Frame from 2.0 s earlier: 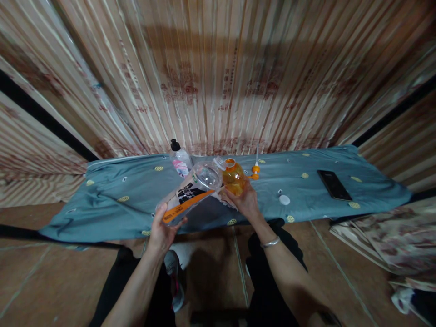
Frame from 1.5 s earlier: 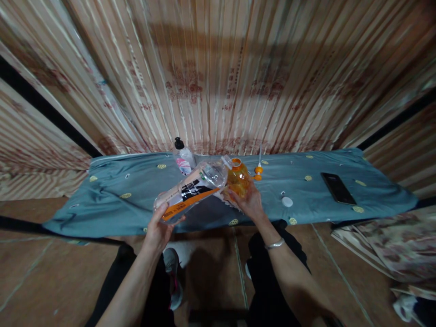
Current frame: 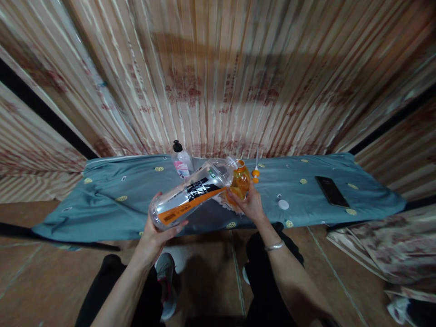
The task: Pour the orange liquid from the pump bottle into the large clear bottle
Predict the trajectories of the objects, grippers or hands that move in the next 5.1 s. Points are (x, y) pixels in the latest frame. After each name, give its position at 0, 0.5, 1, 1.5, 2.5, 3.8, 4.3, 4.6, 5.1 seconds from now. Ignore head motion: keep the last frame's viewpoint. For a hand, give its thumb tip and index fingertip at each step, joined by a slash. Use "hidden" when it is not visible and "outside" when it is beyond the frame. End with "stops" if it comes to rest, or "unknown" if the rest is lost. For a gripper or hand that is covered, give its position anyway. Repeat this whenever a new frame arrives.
left hand: (183, 225)/(162, 194) (182, 225)/(168, 200) (182, 226)/(166, 207) (183, 227)/(163, 208) (183, 225)/(159, 202) (183, 223)/(158, 200) stops

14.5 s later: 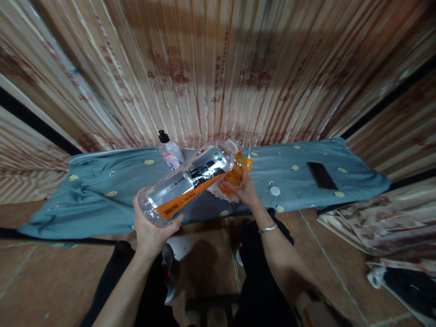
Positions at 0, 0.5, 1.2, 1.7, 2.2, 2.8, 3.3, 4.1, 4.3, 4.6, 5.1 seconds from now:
left hand: (183, 212)/(148, 189) (183, 212)/(149, 190) (183, 212)/(149, 190) (184, 212)/(150, 190) (184, 212)/(150, 190) (184, 212)/(150, 190) (184, 212)/(150, 190) (185, 211)/(152, 188) (186, 212)/(153, 188) (186, 211)/(158, 189) (186, 213)/(156, 190)
right hand: (222, 182)/(234, 164) (223, 182)/(234, 164) (222, 182)/(234, 164) (222, 182)/(234, 165) (222, 182)/(233, 165) (223, 182)/(234, 165) (222, 183)/(233, 166) (221, 184)/(233, 172) stops

